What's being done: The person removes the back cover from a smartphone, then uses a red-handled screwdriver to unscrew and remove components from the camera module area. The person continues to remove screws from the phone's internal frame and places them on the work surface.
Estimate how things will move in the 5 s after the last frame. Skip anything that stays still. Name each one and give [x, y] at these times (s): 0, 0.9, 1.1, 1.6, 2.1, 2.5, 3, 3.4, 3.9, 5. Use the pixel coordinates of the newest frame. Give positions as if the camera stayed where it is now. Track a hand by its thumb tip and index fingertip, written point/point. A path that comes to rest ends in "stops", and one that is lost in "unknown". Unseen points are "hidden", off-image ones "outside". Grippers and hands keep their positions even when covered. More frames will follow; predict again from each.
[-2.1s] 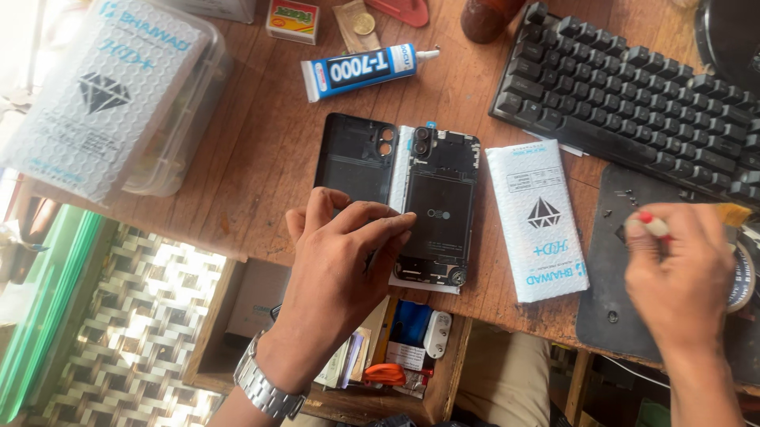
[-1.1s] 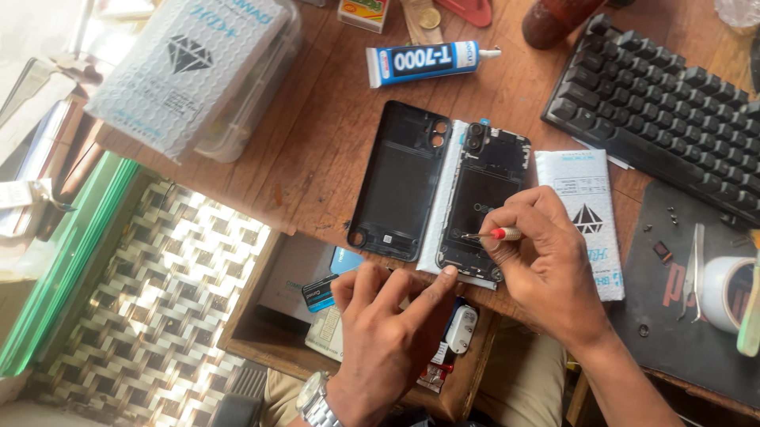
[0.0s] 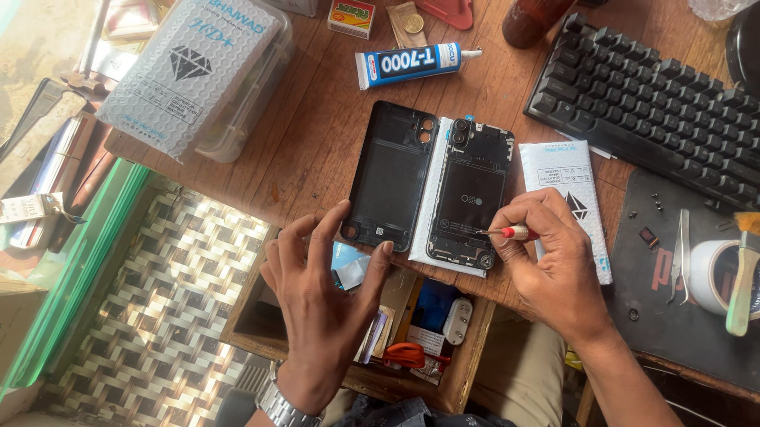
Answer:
red and white precision screwdriver: [515, 232] [475, 244] [467, 246] [456, 252] [462, 247] [465, 245] [451, 260] [460, 257] [491, 254] [484, 246]
left hand: [387, 254]/[341, 208] [416, 273]/[358, 216] [434, 297]/[416, 272] [433, 297]/[434, 263] stops
right hand: [490, 233]/[493, 236] [447, 250]/[451, 248] [444, 252]/[446, 253] [441, 251]/[439, 252] [443, 251]/[442, 249] [442, 251]/[442, 249] [451, 257]/[438, 256] [457, 255]/[443, 250] [458, 254]/[454, 243] [438, 254]/[440, 245]

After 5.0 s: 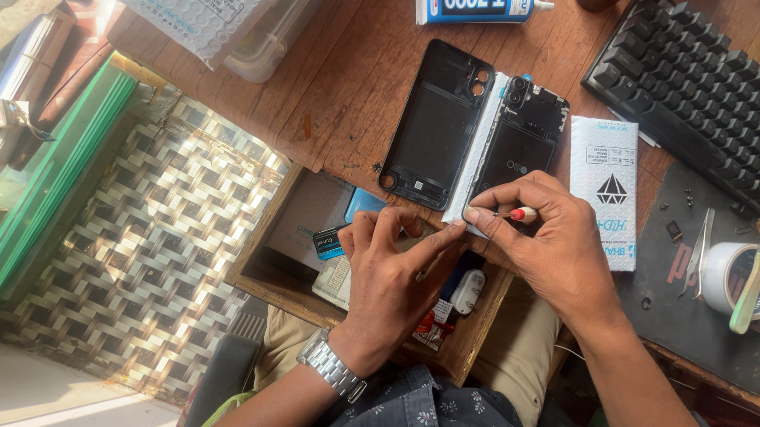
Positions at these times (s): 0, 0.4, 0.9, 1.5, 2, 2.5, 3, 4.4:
red and white precision screwdriver: [522, 215] [527, 213] [525, 212] [523, 210] [528, 206] [570, 237] [543, 229] [527, 223]
right hand: [471, 218]/[473, 209] [476, 217]/[476, 207] [472, 216]/[474, 209] [469, 215]/[472, 207] [485, 212]/[487, 196] [557, 247]/[568, 230] [542, 239]/[550, 223] [516, 240]/[525, 218]

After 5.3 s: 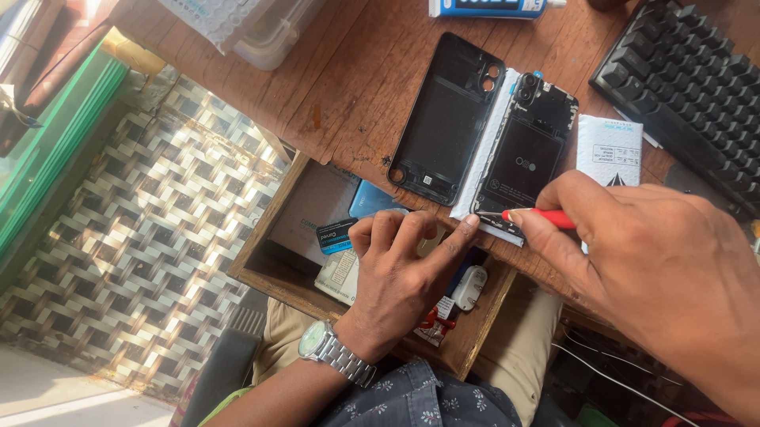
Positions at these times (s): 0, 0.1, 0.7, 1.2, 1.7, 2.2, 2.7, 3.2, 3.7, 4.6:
red and white precision screwdriver: [539, 218] [538, 213] [534, 215] [532, 218] [525, 222] [516, 216] [525, 211] [518, 210] [522, 203] [506, 205]
right hand: [529, 234]/[562, 219] [521, 229]/[551, 202] [520, 231]/[549, 209] [517, 231]/[544, 210] [512, 241]/[545, 218] [503, 241]/[527, 207] [512, 231]/[544, 214] [512, 226]/[550, 222] [505, 216]/[545, 205] [490, 218]/[536, 208]

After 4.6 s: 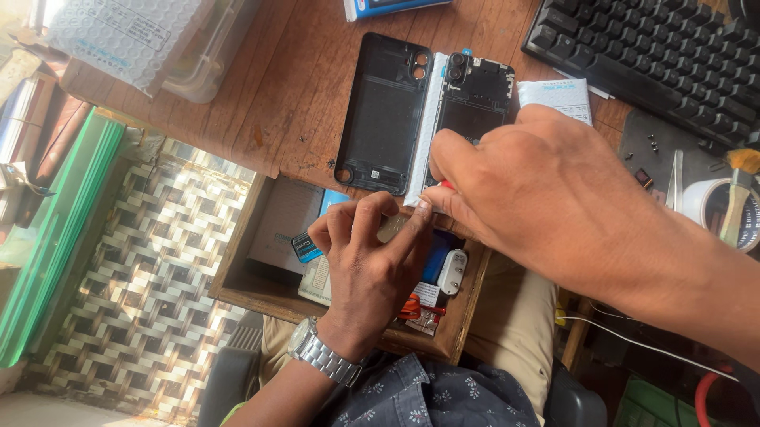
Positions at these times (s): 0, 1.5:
red and white precision screwdriver: [445, 185] outside
right hand: [432, 200]/[474, 183] outside

